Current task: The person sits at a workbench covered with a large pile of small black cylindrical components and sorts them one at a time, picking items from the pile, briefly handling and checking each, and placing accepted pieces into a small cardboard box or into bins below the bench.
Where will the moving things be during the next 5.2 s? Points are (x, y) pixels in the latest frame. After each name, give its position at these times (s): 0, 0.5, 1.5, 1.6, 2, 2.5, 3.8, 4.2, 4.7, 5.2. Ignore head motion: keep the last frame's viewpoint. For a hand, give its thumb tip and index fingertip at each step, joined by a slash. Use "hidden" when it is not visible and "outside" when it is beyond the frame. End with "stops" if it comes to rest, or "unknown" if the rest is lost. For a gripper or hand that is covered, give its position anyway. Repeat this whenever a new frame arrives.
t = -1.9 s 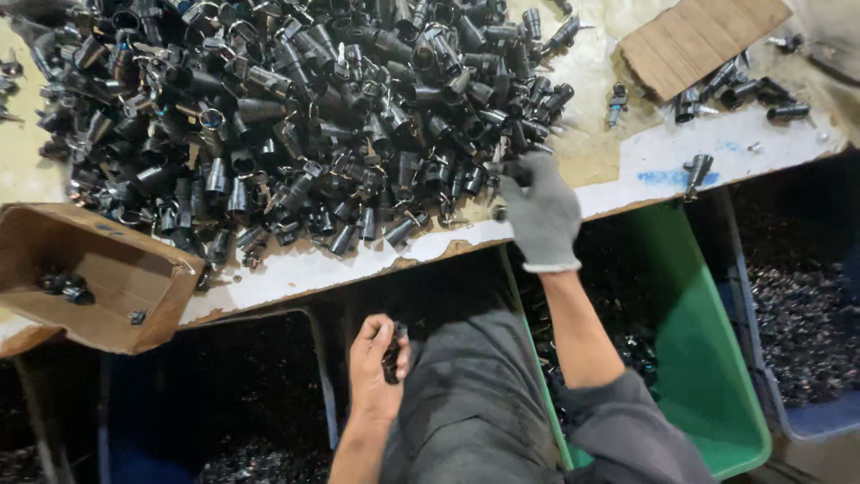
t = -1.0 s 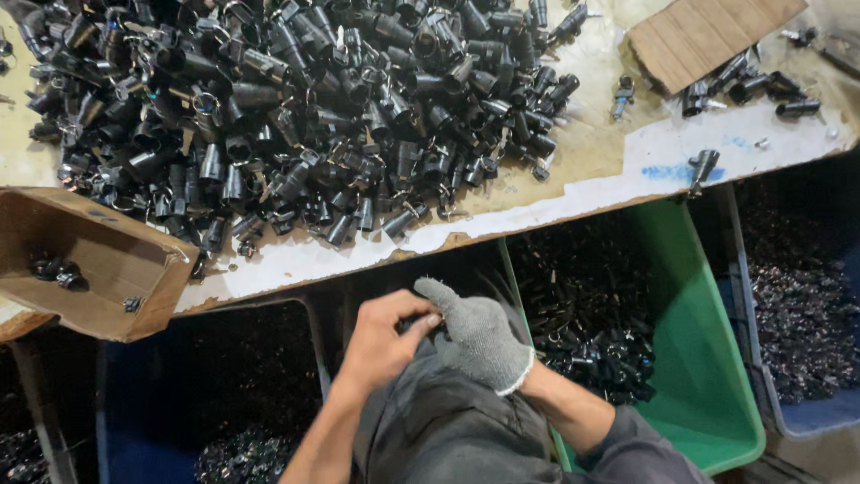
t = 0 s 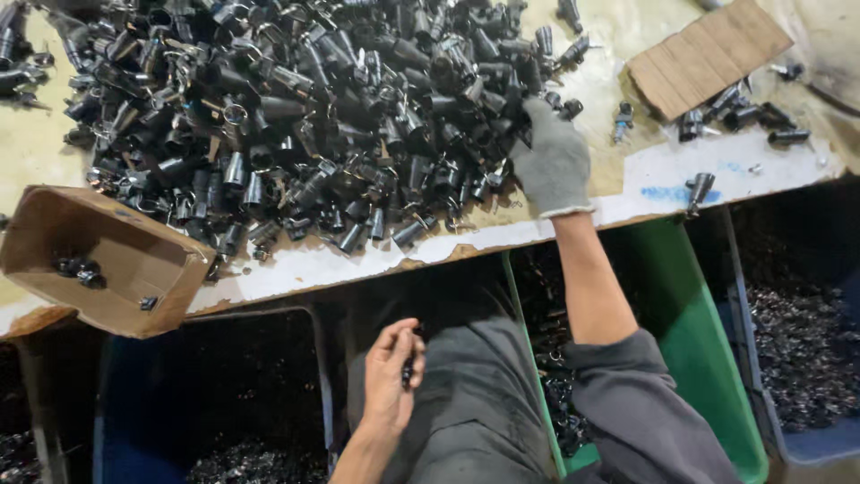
black lock cylinder with key: hidden (520, 149) (587, 214) (502, 272) hidden hidden hidden hidden hidden hidden
black lock cylinder with key: hidden hidden hidden hidden hidden hidden (514, 178) (566, 207) (437, 315) hidden
handful of small black caps: (407, 366) (408, 354) (392, 340) (402, 334) (408, 336) (415, 331) (389, 352) (391, 331) (411, 333) (391, 328)
left hand: (406, 329)/(416, 321) (414, 331)/(420, 327) (388, 318)/(394, 315) (404, 314)/(404, 313) (442, 331)/(442, 321) (439, 326)/(440, 316) (384, 328)/(393, 332) (387, 312)/(393, 314) (441, 328)/(437, 318) (383, 299)/(392, 290)
right hand: (514, 137)/(527, 101) (508, 163)/(524, 139) (594, 210)/(575, 208) (512, 259)/(497, 256) (445, 346)/(430, 295) (443, 338)/(435, 290) (505, 193)/(522, 156) (538, 200)/(551, 201) (437, 337)/(431, 298) (496, 309)/(488, 310)

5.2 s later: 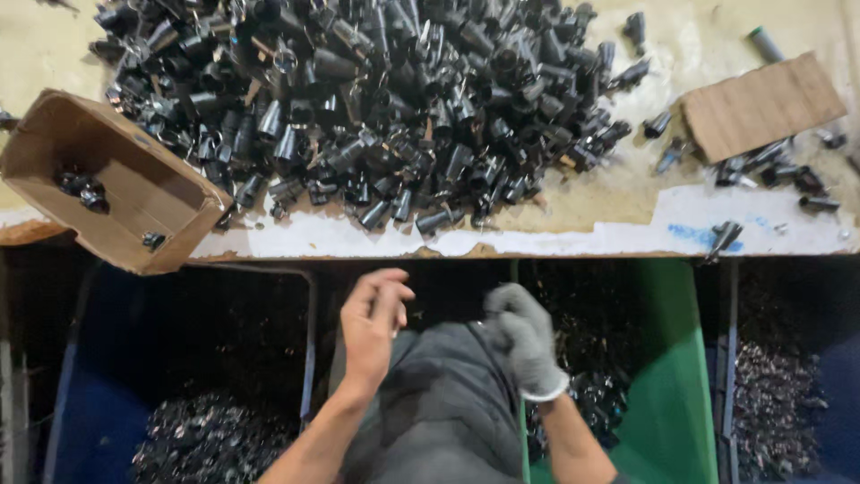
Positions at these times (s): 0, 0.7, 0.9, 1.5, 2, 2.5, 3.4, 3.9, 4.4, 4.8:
black lock cylinder with key: (433, 222) (474, 238) (485, 242) (483, 289) (482, 327) hidden hidden hidden hidden hidden
handful of small black caps: (396, 316) (384, 324) (375, 324) (410, 318) (438, 335) (414, 354) (413, 313) (406, 323) (407, 313) (408, 306)
left hand: (395, 285)/(405, 278) (390, 323)/(390, 311) (377, 310)/(377, 308) (440, 327)/(442, 316) (468, 341)/(467, 338) (422, 315)/(437, 323) (442, 315)/(437, 306) (437, 320)/(440, 309) (382, 302)/(396, 299) (397, 300)/(412, 291)
right hand: (501, 317)/(493, 315) (422, 251)/(414, 222) (474, 250)/(469, 240) (439, 327)/(437, 281) (497, 309)/(486, 308) (533, 278)/(536, 264) (439, 324)/(439, 281) (433, 337)/(432, 280) (525, 306)/(516, 300) (535, 282)/(543, 260)

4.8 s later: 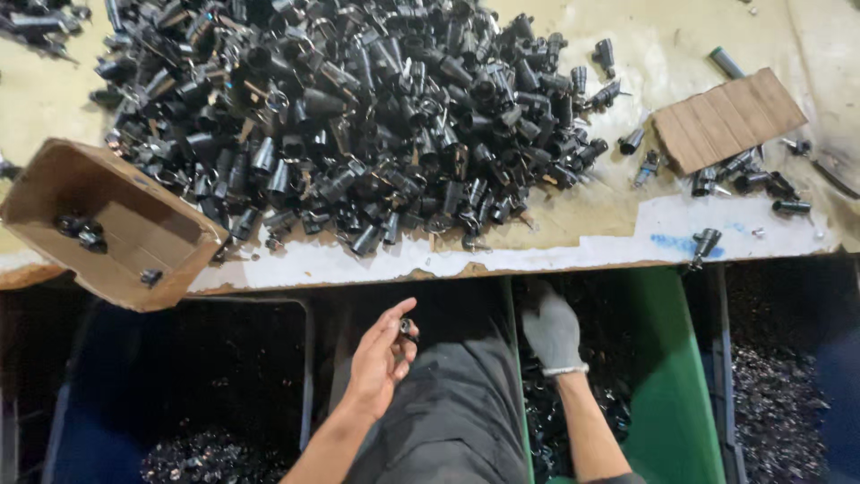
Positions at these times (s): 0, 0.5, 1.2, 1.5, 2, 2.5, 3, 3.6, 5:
black lock cylinder with key: hidden hidden (483, 240) (490, 238) (488, 236) (482, 233) (482, 232) (488, 233) (424, 400)
handful of small black caps: hidden hidden hidden hidden hidden hidden (239, 364) (233, 354) (393, 404)
left hand: (393, 323)/(408, 313) (297, 286)/(295, 294) (291, 344)/(290, 351) (295, 335)/(293, 338) (303, 336)/(297, 330) (245, 338)/(274, 326) (197, 327)/(214, 306) (196, 320)/(202, 300) (423, 407)/(418, 397)
right hand: (527, 297)/(533, 275) (497, 160)/(511, 139) (463, 224)/(476, 233) (469, 220)/(478, 229) (464, 217)/(477, 227) (459, 215)/(471, 223) (460, 215)/(473, 224) (464, 219)/(479, 222) (426, 411)/(415, 378)

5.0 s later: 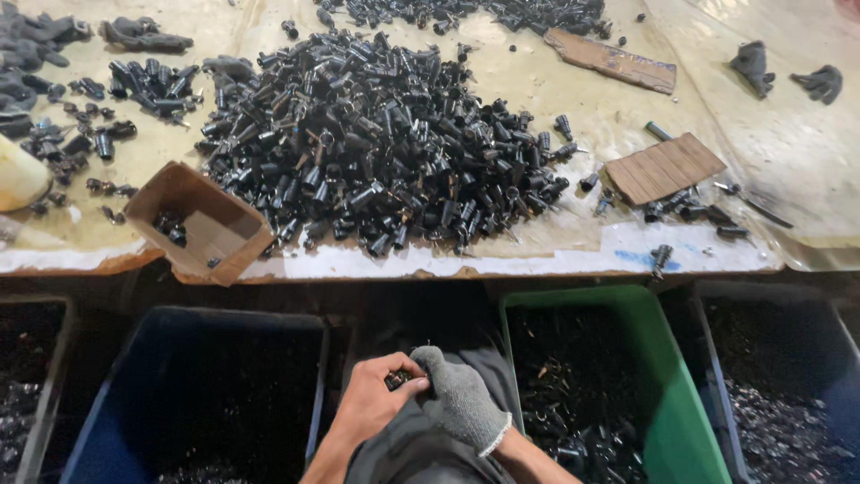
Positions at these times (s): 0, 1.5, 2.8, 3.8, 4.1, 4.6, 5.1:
black lock cylinder with key: hidden hidden (439, 341) (533, 356) (526, 348) (471, 334) (464, 340)
handful of small black caps: (398, 379) (420, 367) (406, 339) (403, 373) (400, 370) hidden hidden
left hand: (424, 383)/(419, 375) (425, 341)/(435, 344) (434, 338)/(434, 329) (402, 345)/(413, 350) (406, 343)/(412, 350) (463, 367)/(461, 352) (460, 368)/(461, 350)
right hand: (426, 391)/(417, 358) (430, 219)/(452, 205) (432, 351)/(433, 318) (519, 343)/(519, 354) (509, 330)/(516, 350) (459, 326)/(453, 324) (459, 351)/(446, 353)

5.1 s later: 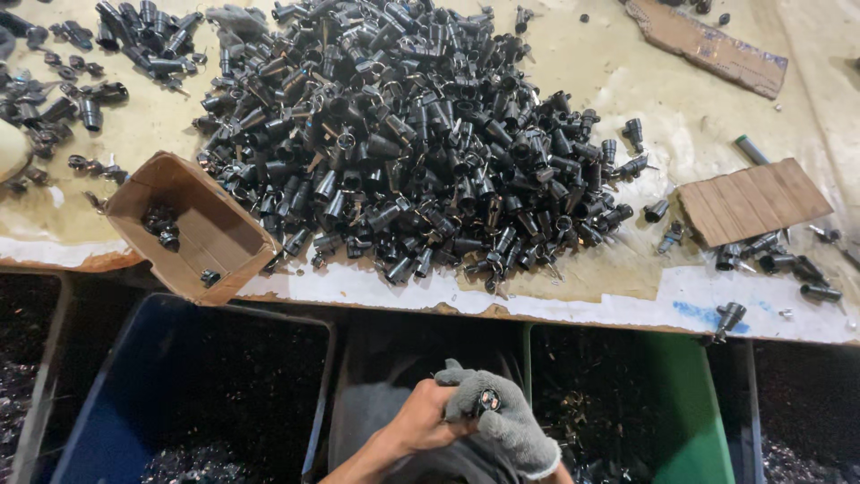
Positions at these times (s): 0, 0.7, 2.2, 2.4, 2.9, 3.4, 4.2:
black lock cylinder with key: (488, 399) (477, 411) (598, 302) (594, 303) (626, 290) (564, 303) hidden
left hand: (479, 427)/(482, 405) (476, 434)/(482, 412) (390, 356)/(405, 364) (392, 353)/(408, 358) (401, 371)/(415, 367) (406, 353)/(418, 348) (394, 370)/(404, 369)
right hand: (483, 425)/(465, 413) (463, 433)/(460, 424) (601, 299)/(607, 296) (592, 307)/(605, 300) (621, 295)/(621, 288) (544, 302)/(556, 294) (370, 316)/(366, 271)

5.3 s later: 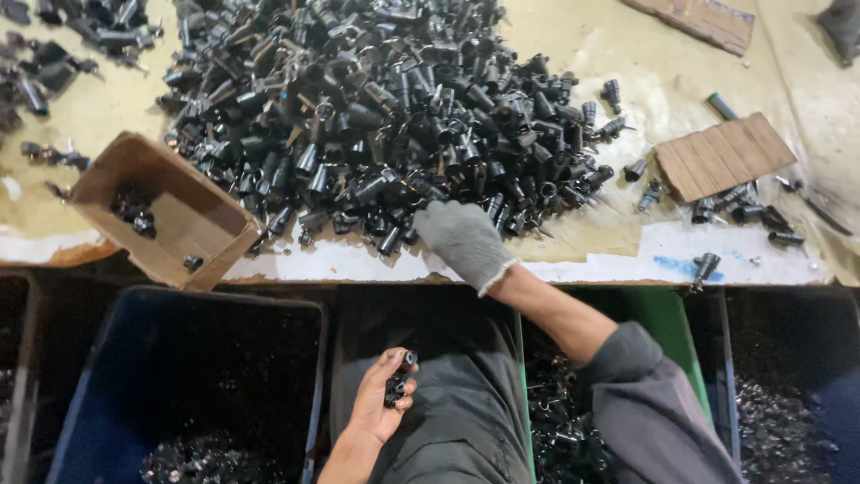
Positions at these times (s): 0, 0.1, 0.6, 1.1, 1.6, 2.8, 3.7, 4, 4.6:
black lock cylinder with key: hidden hidden (502, 208) (442, 351) (465, 336) hidden hidden hidden hidden
black lock cylinder with key: hidden hidden hidden hidden hidden (491, 244) (443, 351) (488, 345) hidden
handful of small black caps: (399, 380) (394, 377) (389, 360) (414, 350) (404, 336) (386, 363) (416, 348) (399, 330) (420, 378)
left hand: (400, 347)/(405, 350) (395, 345)/(398, 347) (390, 331)/(393, 331) (439, 354)/(434, 347) (425, 334)/(423, 317) (385, 337)/(386, 333) (443, 354)/(440, 344) (416, 322)/(420, 312) (418, 343)/(432, 338)
right hand: (428, 234)/(427, 228) (428, 237)/(431, 231) (501, 192)/(507, 191) (436, 362)/(434, 329) (457, 347)/(456, 317) (494, 260)/(490, 241) (442, 361)/(435, 304) (478, 355)/(476, 326) (467, 253)/(459, 231)

